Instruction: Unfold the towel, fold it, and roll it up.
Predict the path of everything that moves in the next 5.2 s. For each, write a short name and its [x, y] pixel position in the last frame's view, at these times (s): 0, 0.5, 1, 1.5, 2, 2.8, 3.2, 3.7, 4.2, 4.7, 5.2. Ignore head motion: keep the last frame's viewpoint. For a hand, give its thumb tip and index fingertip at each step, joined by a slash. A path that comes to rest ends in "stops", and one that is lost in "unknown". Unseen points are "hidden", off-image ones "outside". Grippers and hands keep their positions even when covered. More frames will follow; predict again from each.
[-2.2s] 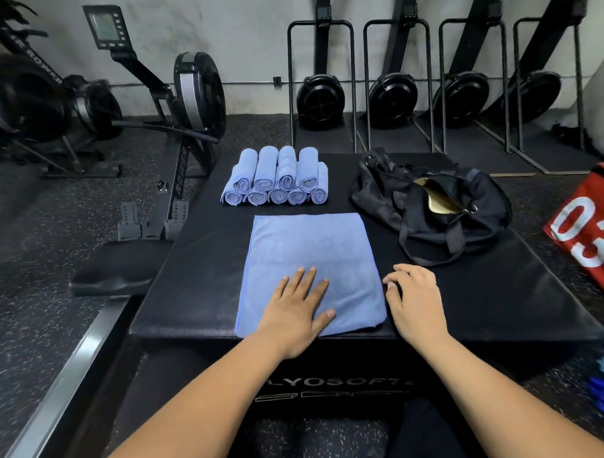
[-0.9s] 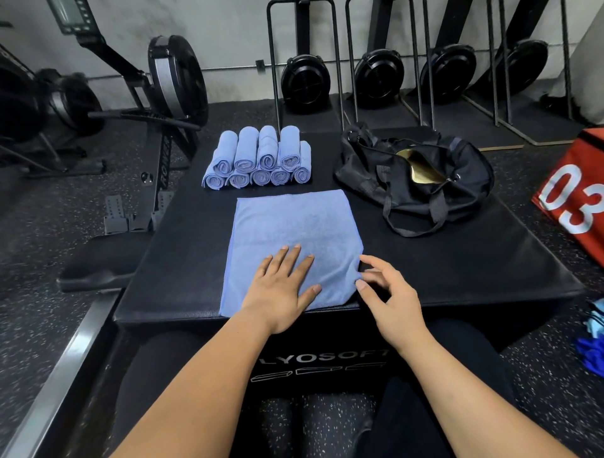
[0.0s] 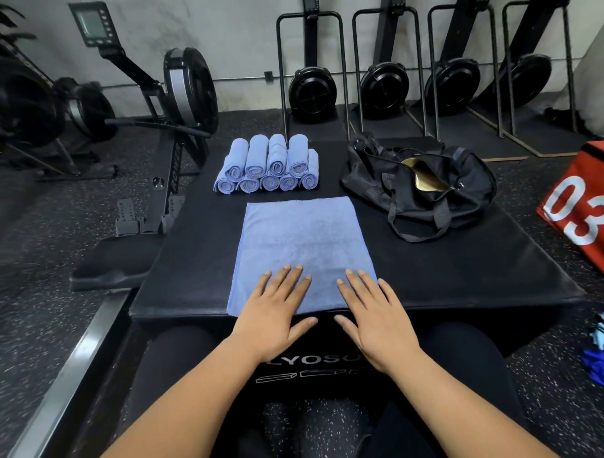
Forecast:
light blue towel: [303, 250] [303, 250] [301, 256] [300, 251] [299, 268] [301, 246] [301, 244] [302, 245] [300, 243] [304, 246] [314, 231]
left hand: [314, 315]/[306, 275] [269, 321]/[254, 282] [235, 320]/[237, 307] [227, 303]/[230, 303] [219, 308]/[222, 305] [234, 235]/[234, 219] [241, 240]/[242, 223] [249, 247]/[245, 225] [286, 245]/[275, 223] [253, 250]/[243, 230] [257, 249]/[250, 233]
right hand: [340, 315]/[346, 281] [350, 322]/[354, 285] [371, 308]/[370, 297] [380, 302]/[376, 292] [393, 293]/[390, 290] [360, 229]/[355, 211] [356, 232]/[350, 211] [358, 235]/[354, 221] [310, 238]/[314, 220] [317, 242]/[330, 224] [293, 247]/[310, 231]

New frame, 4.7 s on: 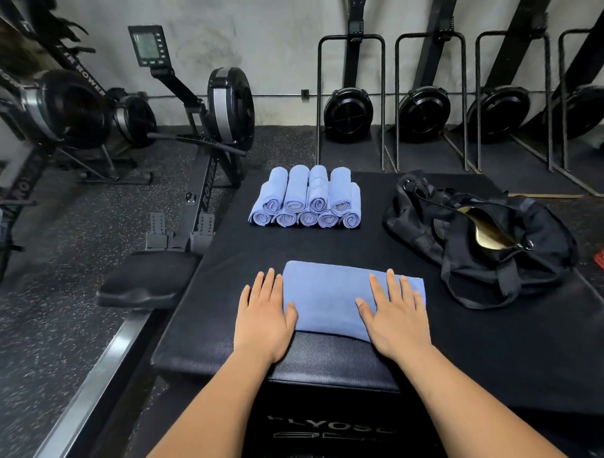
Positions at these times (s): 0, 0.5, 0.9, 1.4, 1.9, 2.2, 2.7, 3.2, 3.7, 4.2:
light blue towel: [345, 300] [359, 287] [355, 297] [353, 301] [356, 322] [357, 327] [356, 333] [356, 328] [356, 324] [355, 322]
left hand: [290, 302]/[279, 274] [294, 301]/[287, 279] [297, 302]/[291, 279] [339, 352]/[337, 312] [319, 391]/[326, 354] [312, 401]/[319, 374] [312, 388]/[317, 380] [314, 373]/[321, 366] [314, 377]/[323, 369] [314, 368]/[314, 360]
right hand: [361, 300]/[375, 276] [335, 303]/[353, 283] [329, 311]/[334, 281] [349, 315]/[346, 293] [398, 396]/[398, 352] [403, 402]/[397, 378] [406, 394]/[404, 383] [403, 378]/[402, 370] [411, 388]/[401, 372] [405, 369]/[397, 358]

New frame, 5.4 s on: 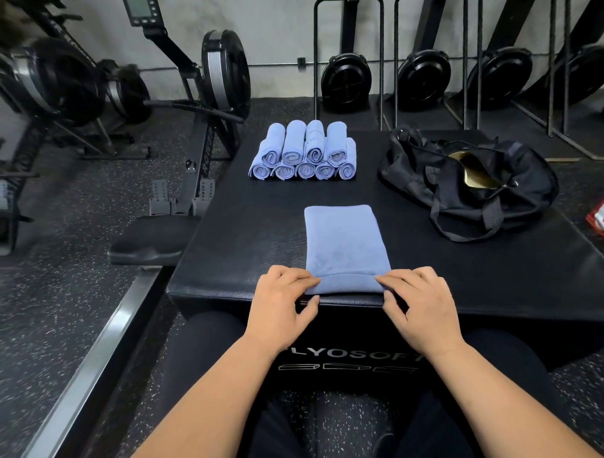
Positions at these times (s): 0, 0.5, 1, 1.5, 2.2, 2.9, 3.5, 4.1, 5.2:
light blue towel: [345, 250] [345, 250] [346, 252] [347, 249] [349, 259] [347, 255] [349, 257] [350, 261] [351, 263]
left hand: [317, 296]/[318, 281] [310, 285]/[310, 274] [309, 277]/[312, 275] [315, 290]/[316, 272] [308, 276]/[310, 273] [316, 282]/[314, 265] [311, 278]/[309, 265] [310, 265]/[313, 255] [312, 259]/[311, 254]
right hand: [389, 294]/[381, 280] [390, 283]/[389, 275] [389, 277]/[388, 272] [389, 287]/[385, 271] [389, 280]/[389, 271] [390, 282]/[386, 267] [392, 276]/[391, 263] [392, 263]/[394, 259] [387, 265]/[389, 257]

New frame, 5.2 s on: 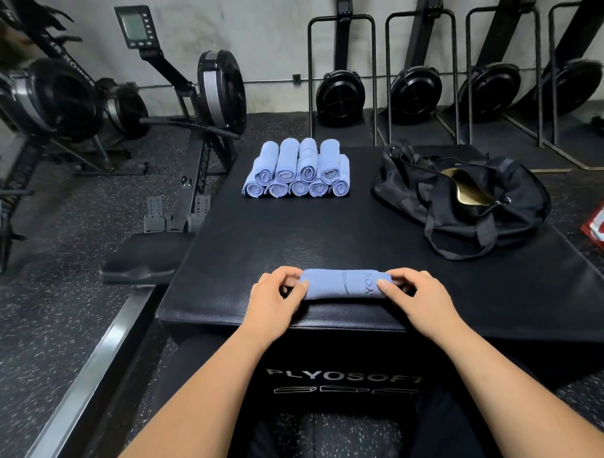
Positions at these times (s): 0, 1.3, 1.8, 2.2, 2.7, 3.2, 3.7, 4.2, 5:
light blue towel: [344, 284] [323, 276] [306, 270] [307, 243] [304, 199] [300, 155] [300, 141] stops
left hand: [305, 281]/[303, 275] [314, 268]/[290, 272] [310, 271]/[288, 265] [304, 240]/[290, 239] [289, 211]/[282, 202] [284, 221]/[269, 201] [291, 222]/[273, 206] [292, 224]/[274, 210] [295, 226]/[277, 210]
right hand: [381, 286]/[383, 278] [342, 284]/[337, 270] [317, 295]/[318, 271] [315, 263]/[317, 232] [307, 210]/[310, 188] [300, 158]/[306, 146] [299, 138]/[306, 130] [293, 146]/[300, 140] [308, 174]/[317, 156]

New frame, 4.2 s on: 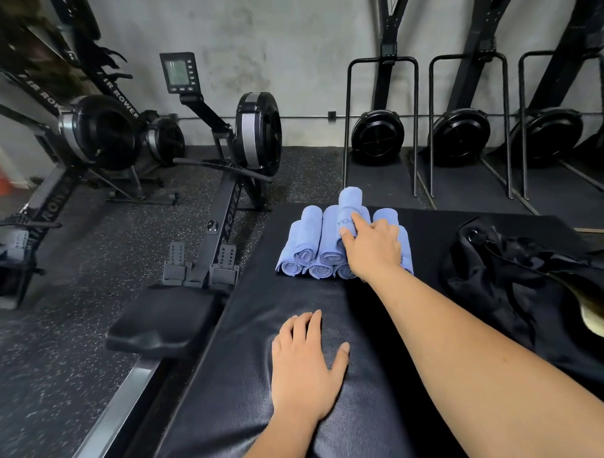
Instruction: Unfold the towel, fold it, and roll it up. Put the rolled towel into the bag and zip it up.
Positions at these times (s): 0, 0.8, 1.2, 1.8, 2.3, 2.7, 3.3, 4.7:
black duffel bag: [540, 297] [540, 297] [540, 297] [540, 297] [562, 332] [566, 382] [510, 415] [438, 392]
left hand: [344, 342]/[318, 310] [349, 348]/[321, 310] [394, 367]/[362, 317] [485, 436]/[448, 364] [489, 447]/[458, 376] outside/[512, 410] outside outside/[418, 382]
right hand: [346, 227]/[354, 215] [367, 271]/[378, 243] [428, 307]/[437, 274] [508, 380]/[529, 340] [521, 433]/[521, 379] outside outside outside/[522, 351]

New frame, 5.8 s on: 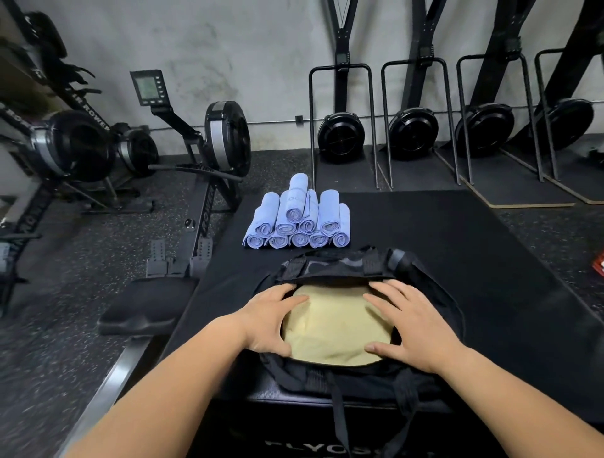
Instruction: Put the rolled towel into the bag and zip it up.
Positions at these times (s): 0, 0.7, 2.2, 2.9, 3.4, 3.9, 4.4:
light blue towel: [296, 197] [296, 197] [296, 197] [294, 192] [295, 194] [278, 211] [287, 256]
black duffel bag: [351, 326] [354, 325] [343, 330] [337, 322] stops
left hand: [290, 352]/[305, 294] [318, 355]/[312, 283] [294, 279]/[274, 242] [274, 253]/[263, 241] [273, 240]/[264, 231] [268, 213]/[278, 228] [282, 261]/[269, 230]
right hand: [367, 348]/[367, 295] [379, 345]/[380, 290] [308, 244]/[319, 221] [281, 211]/[290, 197] [294, 202]/[293, 191] [291, 221]/[285, 208] [289, 269]/[293, 269]

